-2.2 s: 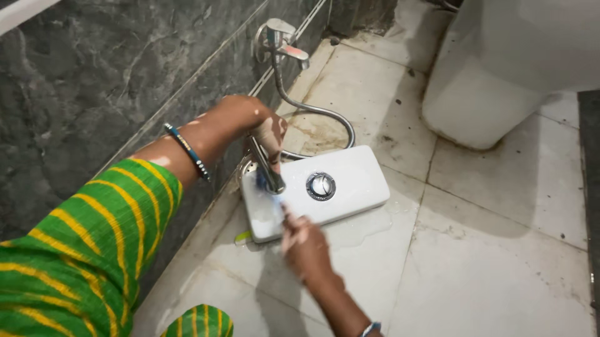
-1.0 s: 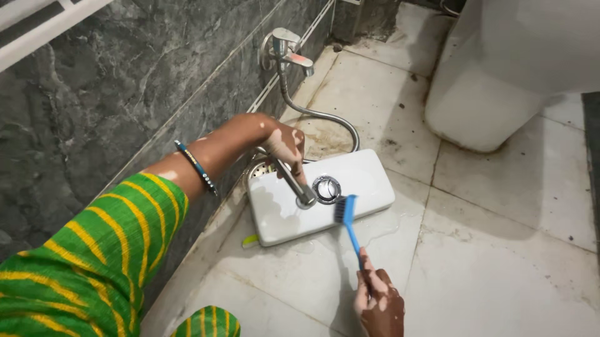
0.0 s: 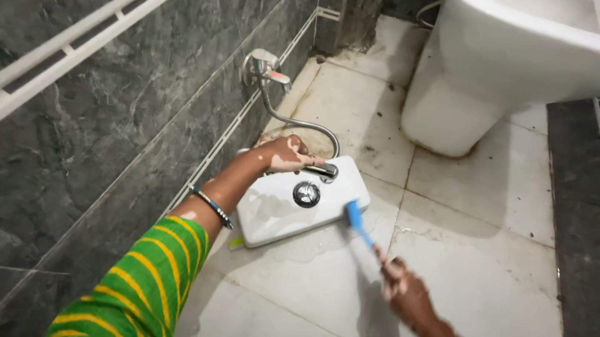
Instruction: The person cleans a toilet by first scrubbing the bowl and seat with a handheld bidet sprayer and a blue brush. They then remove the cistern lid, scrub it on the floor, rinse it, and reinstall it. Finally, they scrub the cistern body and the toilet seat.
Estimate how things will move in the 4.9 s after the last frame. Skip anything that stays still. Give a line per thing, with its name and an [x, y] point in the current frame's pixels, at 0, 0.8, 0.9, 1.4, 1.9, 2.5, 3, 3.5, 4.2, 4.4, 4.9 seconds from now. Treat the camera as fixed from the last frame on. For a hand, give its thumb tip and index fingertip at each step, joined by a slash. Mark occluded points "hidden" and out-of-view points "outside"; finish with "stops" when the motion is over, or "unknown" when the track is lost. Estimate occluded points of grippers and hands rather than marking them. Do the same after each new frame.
blue scrub brush: [367, 239] [339, 202] [355, 191] [329, 194] [335, 184] [278, 201] [293, 226] [300, 208] [289, 239] [303, 240] [342, 227]
chrome bidet sprayer with hose: [315, 168] [317, 152] [318, 149] [316, 146] [309, 149] [275, 165] [268, 180] [267, 185] [254, 208] [257, 207] [292, 190]
left hand: [324, 164]/[304, 165] [324, 146]/[302, 156] [324, 142]/[302, 156] [325, 138]/[302, 139] [316, 145]/[292, 152] [285, 160]/[264, 154] [278, 179]/[259, 175] [277, 184]/[259, 176] [264, 209]/[246, 196] [268, 206]/[253, 191] [299, 189]/[280, 191]
right hand: [383, 274]/[377, 260] [357, 219]/[352, 210] [364, 215]/[362, 208] [351, 214]/[348, 205] [344, 200]/[341, 192] [304, 219]/[293, 204] [320, 250]/[300, 227] [323, 235]/[310, 210] [318, 269]/[302, 246] [341, 274]/[317, 242] [368, 247]/[357, 229]

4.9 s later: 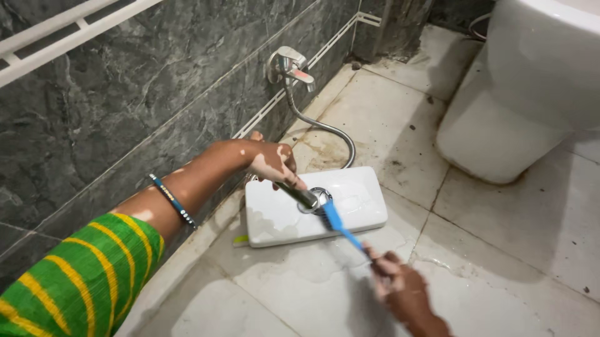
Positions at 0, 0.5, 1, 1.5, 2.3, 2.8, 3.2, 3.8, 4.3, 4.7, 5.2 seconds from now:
blue scrub brush: [351, 238] [389, 219] [391, 210] [394, 205] [341, 185] [347, 186] [304, 195] [322, 183] [389, 186] [380, 195] [391, 240]
chrome bidet sprayer with hose: [297, 192] [314, 178] [322, 166] [318, 165] [315, 155] [310, 146] [302, 139] [292, 154] [342, 148] [365, 152] [369, 194]
left hand: [304, 192]/[285, 192] [324, 176]/[304, 176] [328, 164]/[310, 161] [323, 161]/[306, 156] [320, 151]/[303, 153] [316, 144]/[296, 145] [310, 139]/[289, 142] [298, 150]/[279, 146] [349, 147]/[330, 150] [374, 152]/[355, 153] [377, 193]/[358, 190]
right hand: [376, 265]/[366, 243] [396, 249]/[395, 228] [395, 236]/[392, 217] [402, 232]/[399, 210] [359, 211]/[348, 189] [362, 211]/[353, 194] [324, 221]/[312, 203] [337, 207]/[329, 190] [397, 206]/[396, 193] [392, 219]/[386, 204] [399, 270]/[393, 244]

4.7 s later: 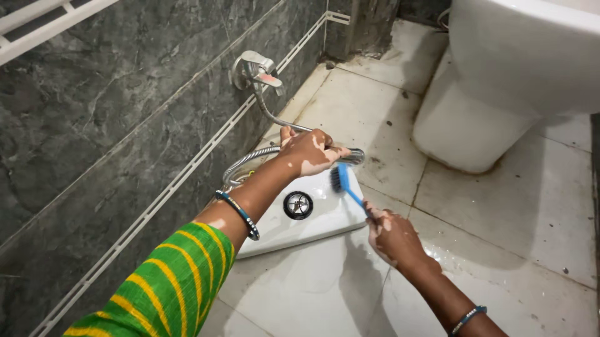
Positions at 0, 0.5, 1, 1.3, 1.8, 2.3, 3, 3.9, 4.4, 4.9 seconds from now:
blue scrub brush: [356, 199] [371, 243] [323, 259] [264, 254] [281, 209] [349, 208] [440, 287] [439, 283] stops
chrome bidet sprayer with hose: [341, 155] [348, 197] [290, 216] [251, 222] [241, 195] [287, 175] [368, 186] [393, 181] [290, 172] [273, 152]
left hand: [349, 154]/[332, 156] [355, 196]/[337, 194] [299, 218]/[281, 207] [262, 222]/[246, 214] [252, 196]/[236, 175] [294, 172]/[275, 165] [381, 178]/[354, 190] [405, 175]/[377, 179] [300, 166]/[279, 174] [279, 141]/[277, 147]
right hand: [374, 221]/[368, 206] [386, 272]/[378, 246] [352, 295]/[334, 257] [304, 275]/[282, 247] [304, 240]/[289, 211] [365, 230]/[359, 211] [444, 277]/[447, 257] [391, 177]/[386, 180] [313, 168]/[300, 169] [298, 188]/[286, 182]

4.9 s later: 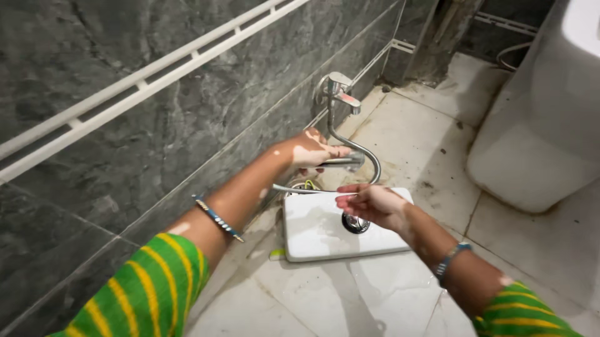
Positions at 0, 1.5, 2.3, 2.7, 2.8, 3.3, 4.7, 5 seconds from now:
chrome bidet sprayer with hose: [337, 161] [388, 168] [379, 156] [379, 155] [378, 161] [346, 205] [420, 206] [393, 216]
left hand: [346, 152]/[339, 157] [357, 169]/[368, 176] [350, 144]/[353, 146] [351, 153]/[358, 156] [353, 156]/[360, 156] [314, 210]/[318, 200] [395, 224]/[390, 195] [354, 227]/[340, 198]
right hand: [353, 198]/[340, 191] [379, 155]/[375, 166] [375, 139]/[369, 160] [373, 136]/[371, 161] [369, 140]/[373, 170] [327, 194]/[338, 212] [406, 189]/[424, 222] [380, 201]/[392, 227]

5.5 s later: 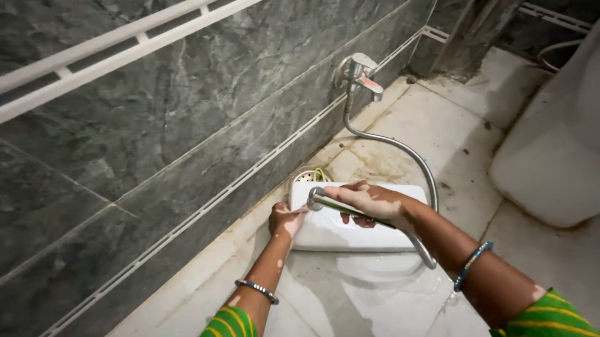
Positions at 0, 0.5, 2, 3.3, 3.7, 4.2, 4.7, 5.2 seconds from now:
white cistern lid: [358, 221] [372, 207] [498, 198] [545, 138] [551, 153] [541, 140] [506, 150] [489, 146]
chrome bidet sprayer with hose: [344, 208] [380, 190] outside outside outside outside outside outside
left hand: [310, 207]/[294, 209] [334, 181]/[307, 180] [563, 139]/[486, 101] [569, 139]/[515, 119] [582, 156]/[520, 139] [576, 157]/[520, 130] [547, 157]/[487, 142] [534, 154]/[471, 138]
right hand: [325, 187]/[336, 214] [365, 167]/[370, 199] outside outside outside outside outside outside

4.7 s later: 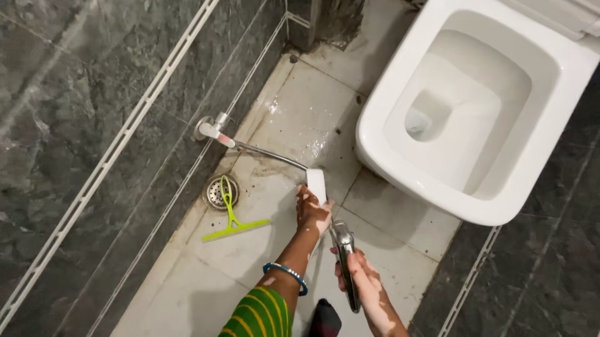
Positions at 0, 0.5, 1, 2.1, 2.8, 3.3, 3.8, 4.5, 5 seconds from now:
white cistern lid: [316, 191] [303, 193] [307, 196] outside hidden hidden hidden hidden hidden
chrome bidet sprayer with hose: [348, 263] [329, 265] [329, 262] outside hidden hidden hidden hidden hidden
left hand: [332, 200]/[305, 187] [322, 203]/[292, 190] [326, 206]/[298, 196] outside/[200, 323] unknown
right hand: [352, 254]/[334, 253] [330, 262]/[317, 258] [333, 261]/[316, 254] outside unknown

